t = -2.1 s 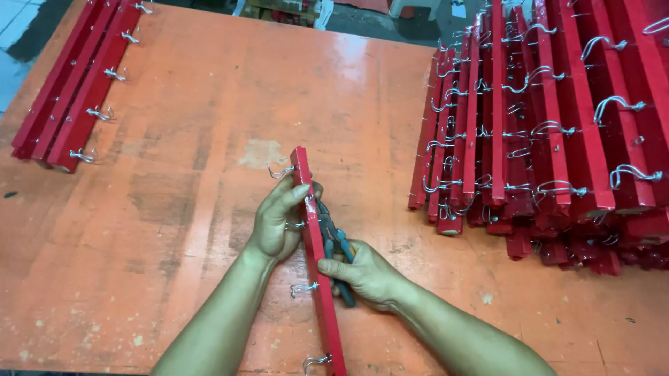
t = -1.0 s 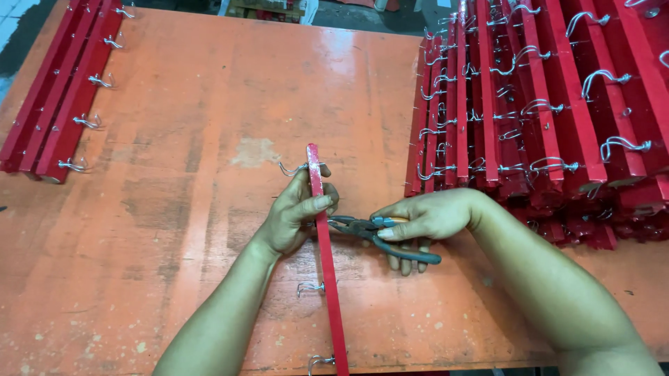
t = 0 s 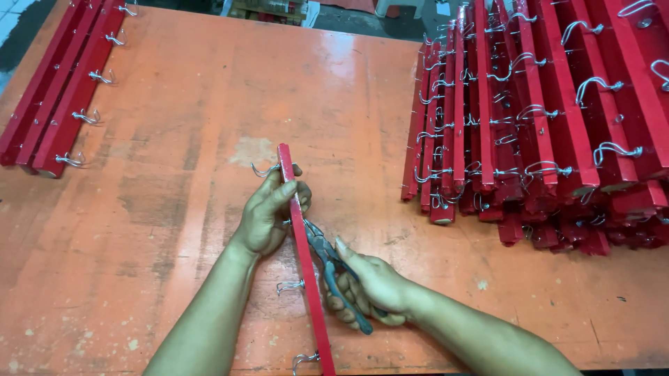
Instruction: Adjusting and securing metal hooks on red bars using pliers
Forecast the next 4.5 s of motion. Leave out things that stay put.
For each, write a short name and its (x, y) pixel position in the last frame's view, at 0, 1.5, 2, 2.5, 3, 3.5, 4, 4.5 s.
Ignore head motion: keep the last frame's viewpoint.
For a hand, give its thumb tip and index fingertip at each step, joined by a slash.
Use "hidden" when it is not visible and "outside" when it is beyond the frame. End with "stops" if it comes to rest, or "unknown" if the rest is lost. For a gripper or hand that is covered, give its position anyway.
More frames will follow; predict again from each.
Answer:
pliers with teal and orange handles: (332, 266) (340, 239) (335, 241) (330, 250) (325, 250) (348, 225) (342, 201) (338, 195)
red bar with metal hooks: (306, 264) (323, 263) (320, 268) (316, 274) (308, 271) (303, 279) (302, 286) (301, 285)
left hand: (292, 185)/(298, 174) (273, 163)/(281, 155) (225, 140)/(264, 129) (244, 130)/(290, 150) (257, 142)/(289, 155) (260, 146)/(285, 159) (275, 160)/(287, 176) (281, 160)/(287, 171)
right hand: (338, 239)/(332, 291) (323, 269)/(331, 260) (322, 278)/(326, 263) (316, 291)/(322, 272) (317, 293)/(319, 272) (347, 249)/(338, 238) (347, 213)/(328, 207) (344, 206)/(328, 204)

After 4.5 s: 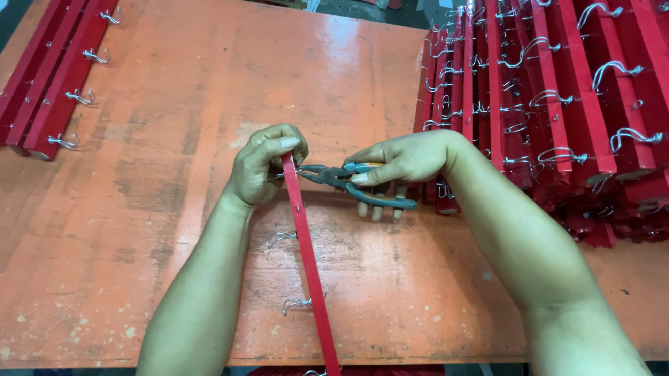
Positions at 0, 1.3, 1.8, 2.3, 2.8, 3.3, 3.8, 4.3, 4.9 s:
pliers with teal and orange handles: (348, 179) (332, 224) (335, 249) (361, 190) (392, 161) (395, 173) (351, 206) (293, 181) (181, 161)
red bar with metal hooks: (309, 269) (312, 265) (316, 264) (332, 217) (298, 188) (232, 207) (232, 164) (193, 99) (101, 65)
left hand: (291, 141)/(296, 153) (266, 124)/(293, 144) (244, 109)/(285, 136) (350, 189)/(321, 154) (321, 188)/(320, 157) (268, 221)/(282, 203) (247, 185)/(260, 172) (246, 138)/(220, 139) (137, 116)/(113, 96)
right hand: (355, 190)/(337, 188) (331, 224)/(320, 239) (312, 295)/(332, 272) (331, 210)/(340, 198) (367, 177)/(372, 172) (374, 198)/(376, 181) (336, 238)/(336, 221) (256, 201)/(271, 182) (136, 174)/(156, 161)

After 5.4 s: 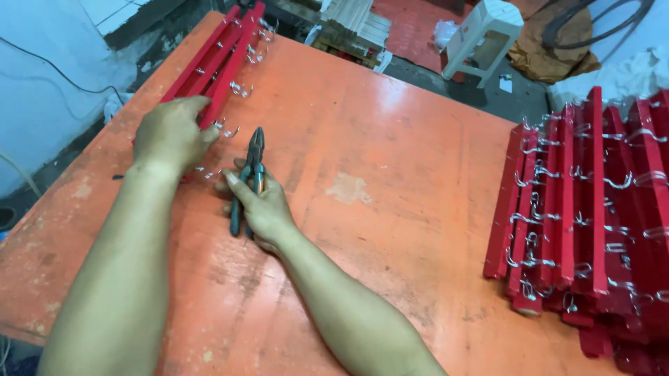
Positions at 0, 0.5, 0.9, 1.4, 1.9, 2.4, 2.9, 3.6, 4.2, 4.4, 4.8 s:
pliers with teal and orange handles: (252, 172) (238, 171) (240, 170) (244, 172) (296, 178) (624, 269) outside outside outside outside (652, 338)
red bar with metal hooks: (222, 89) (227, 88) (228, 86) (230, 98) (240, 101) stops
red bar with metal hooks: hidden hidden hidden hidden hidden hidden outside outside outside outside (581, 284)
left hand: (216, 127)/(208, 103) (204, 133)/(203, 118) (210, 129)/(207, 105) (215, 140)/(209, 113) (285, 159)/(281, 134) (656, 208)/outside outside outside outside outside (528, 268)/(515, 270)
right hand: (228, 177)/(235, 161) (226, 181)/(220, 164) (227, 179)/(221, 165) (229, 180)/(226, 164) (283, 192)/(287, 192) (619, 289)/(625, 258) outside outside outside outside outside

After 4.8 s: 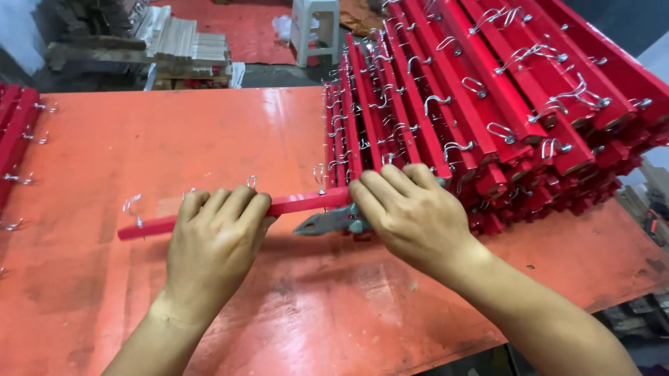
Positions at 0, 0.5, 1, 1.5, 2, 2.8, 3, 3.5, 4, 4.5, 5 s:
pliers with teal and orange handles: (347, 219) (344, 172) (316, 189) (283, 226) (269, 237) (270, 220) (261, 219) (252, 220) (245, 240) (233, 266) (247, 266)
red bar with metal hooks: (277, 206) (266, 232) (298, 256) (271, 287) (260, 294) (227, 305) (227, 307) (224, 310) (218, 313) (219, 311) (235, 308)
left hand: (272, 211)/(256, 218) (273, 227)/(259, 250) (272, 233)/(265, 243) (216, 194)/(228, 191) (213, 179)/(236, 188) (206, 226)/(207, 201) (211, 233)/(210, 207) (214, 237)/(208, 208) (203, 242)/(197, 215) (205, 238)/(202, 217) (201, 221)/(172, 203)
right hand: (365, 191)/(365, 193) (318, 177)/(311, 170) (292, 195)/(289, 204) (258, 241)/(267, 250) (243, 261)/(254, 261) (274, 230)/(265, 229) (266, 221)/(257, 221) (253, 228)/(252, 232) (235, 223)/(247, 254) (232, 251)/(228, 280) (239, 301)/(240, 288)

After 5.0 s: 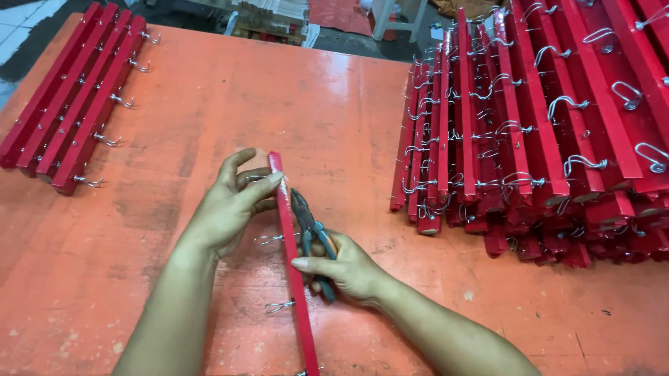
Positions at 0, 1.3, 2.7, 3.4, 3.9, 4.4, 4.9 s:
pliers with teal and orange handles: (310, 232) (321, 239) (343, 246) (338, 251) (311, 273) (304, 281) (315, 258)
red bar with metal hooks: (294, 269) (306, 274) (279, 280) (283, 278) (268, 278) (272, 276) (283, 249)
left hand: (281, 177)/(252, 153) (278, 230)/(277, 252) (297, 264)/(287, 232) (302, 262)/(292, 228) (284, 257)/(273, 228) (280, 240)/(274, 226) (283, 202)/(277, 184)
right hand: (297, 264)/(299, 251) (306, 262)/(302, 263) (349, 259)/(347, 271) (342, 259)/(343, 269) (312, 257)/(316, 296) (302, 282)/(298, 315) (292, 308)/(305, 292)

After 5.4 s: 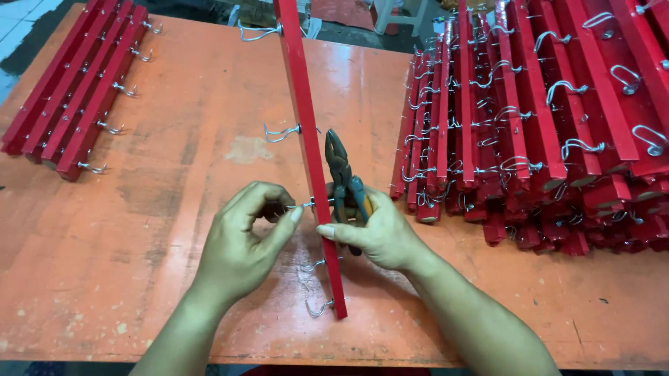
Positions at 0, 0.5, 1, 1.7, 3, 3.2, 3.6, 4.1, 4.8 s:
pliers with teal and orange handles: (344, 181) (337, 179) (338, 176) (336, 175) (347, 225) (341, 223) (339, 221) (316, 249) (338, 205)
red bar with metal hooks: (319, 193) (316, 192) (312, 190) (304, 198) (271, 209) (274, 208) (276, 207) (266, 203) (291, 204)
left hand: (297, 210)/(288, 211) (304, 209)/(292, 217) (295, 210)/(290, 219) (313, 223)/(310, 189) (302, 234)/(286, 206) (304, 235)/(288, 205) (308, 235)/(291, 206) (294, 219)/(279, 195) (305, 198)/(292, 180)
right hand: (319, 228)/(332, 213) (316, 218)/(320, 205) (312, 219)/(313, 205) (310, 233)/(313, 191) (363, 243)/(361, 245) (360, 240)/(357, 241) (355, 236)/(359, 240) (321, 227)/(325, 282) (311, 241)/(317, 206)

